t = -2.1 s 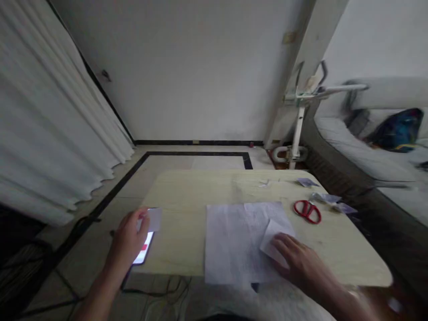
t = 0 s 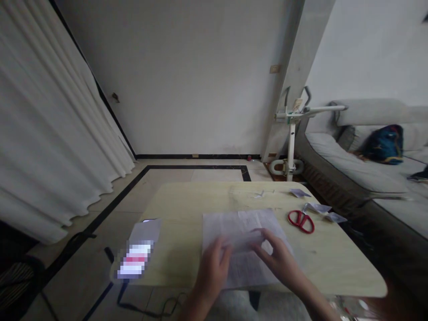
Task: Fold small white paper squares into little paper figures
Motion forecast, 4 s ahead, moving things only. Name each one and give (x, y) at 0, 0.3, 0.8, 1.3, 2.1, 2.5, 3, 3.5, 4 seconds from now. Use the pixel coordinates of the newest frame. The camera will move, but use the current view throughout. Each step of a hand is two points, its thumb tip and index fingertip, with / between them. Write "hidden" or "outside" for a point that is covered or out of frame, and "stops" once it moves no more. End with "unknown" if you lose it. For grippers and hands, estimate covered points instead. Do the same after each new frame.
stack of white paper squares: (243, 241) (243, 249) (246, 248) (245, 251) (235, 243) (236, 244) (224, 242) (228, 244) (191, 190)
small white paper square: hidden hidden hidden hidden hidden hidden (250, 241) (259, 242) (261, 244)
left hand: (230, 246)/(230, 241) (230, 250)/(232, 248) (230, 252)/(235, 241) (231, 253)/(234, 241) (225, 243)/(223, 239) (224, 242)/(224, 237) (213, 241)/(217, 235) (212, 247)/(220, 235) (186, 190)/(185, 184)
right hand: (255, 243)/(254, 234) (255, 247)/(252, 247) (257, 249)/(254, 245) (257, 254)/(255, 250) (252, 236)/(255, 242) (251, 238)/(252, 246) (261, 236)/(269, 245) (275, 243)/(280, 252) (275, 246)/(276, 255)

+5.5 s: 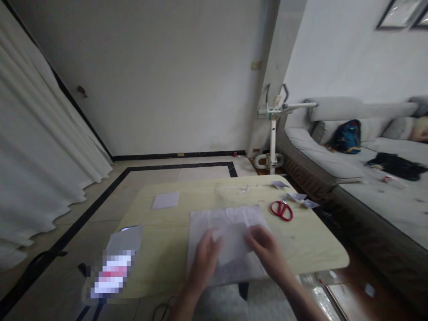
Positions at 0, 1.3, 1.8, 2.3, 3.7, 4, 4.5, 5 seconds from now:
small white paper square: (125, 240) (125, 240) (125, 240) (124, 240) (115, 237) (115, 234) (119, 237) (123, 242)
small white paper square: (231, 242) (237, 208) (232, 210) (223, 221) hidden (230, 223) stops
left hand: (221, 237)/(221, 231) (227, 202)/(227, 202) (193, 205)/(194, 201) (119, 238)/(113, 243) (109, 239)/(103, 238) (110, 241)/(104, 239) (112, 232)/(111, 235) (115, 231)/(112, 228)
right hand: (246, 234)/(248, 240) (236, 207)/(233, 207) (235, 209)/(235, 213) (227, 215)/(229, 224) unknown

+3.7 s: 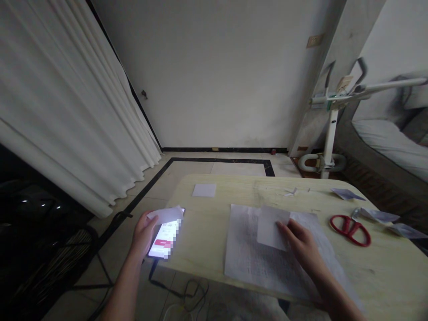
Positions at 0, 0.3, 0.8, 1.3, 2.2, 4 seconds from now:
small white paper square: (165, 215) (165, 213) (168, 216) (169, 220) (175, 218) (175, 218)
small white paper square: hidden (274, 228) (272, 229) (272, 229) (275, 222) (265, 200)
left hand: (160, 216)/(156, 214) (161, 217)/(157, 214) (162, 210)/(161, 212) (164, 209)/(162, 207) (267, 216)/(266, 222) (264, 199)/(262, 201)

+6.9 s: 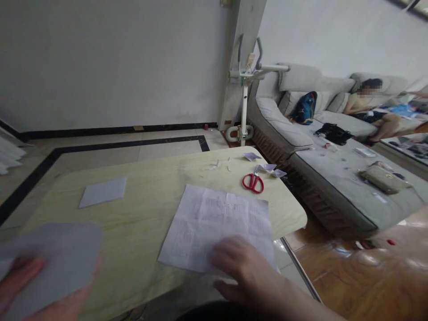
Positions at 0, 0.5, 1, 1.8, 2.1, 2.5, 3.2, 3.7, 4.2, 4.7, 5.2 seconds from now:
small white paper square: hidden (156, 228) (172, 220) (192, 192) (198, 186) (199, 193) (197, 194) stops
large printed paper sheet: (219, 227) (207, 242) (202, 241) stops
right hand: (215, 280)/(213, 269) (210, 264)/(206, 252) (210, 218)/(205, 212) (205, 181)/(197, 182) (203, 183)/(199, 181) (200, 187)/(200, 192) (201, 188)/(199, 195) stops

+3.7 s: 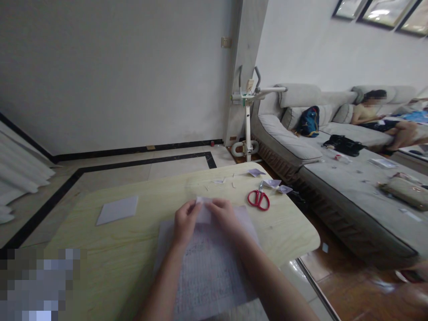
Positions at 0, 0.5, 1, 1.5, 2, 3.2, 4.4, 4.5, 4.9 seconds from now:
left hand: (202, 204)/(202, 204) (202, 203)/(203, 205) (202, 204)/(203, 205) (203, 204)/(202, 207) (179, 198)/(188, 201) (202, 201)/(200, 198) (201, 201)/(200, 210) (202, 202)/(201, 211) (207, 206)/(205, 213)

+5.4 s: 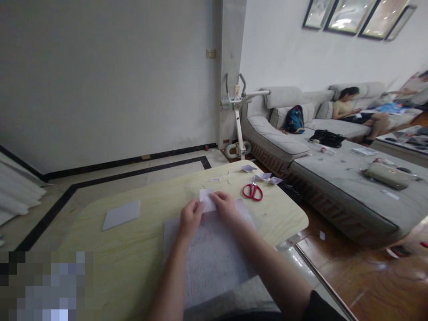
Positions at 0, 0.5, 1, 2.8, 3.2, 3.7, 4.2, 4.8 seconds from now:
small white paper square: (208, 200) (205, 198) (206, 201) (202, 200) (216, 207) (229, 253) (232, 258) (235, 261)
left hand: (205, 202)/(205, 205) (199, 200)/(199, 204) (200, 199)/(201, 206) (199, 198)/(199, 202) (209, 201)/(211, 205) (218, 239)/(219, 250) (223, 244)/(226, 253) (223, 243)/(226, 256)
right hand: (210, 194)/(210, 201) (209, 197)/(211, 206) (207, 199)/(207, 202) (209, 194)/(204, 197) (220, 202)/(219, 207) (231, 234)/(237, 251) (235, 239)/(238, 257) (236, 241)/(237, 257)

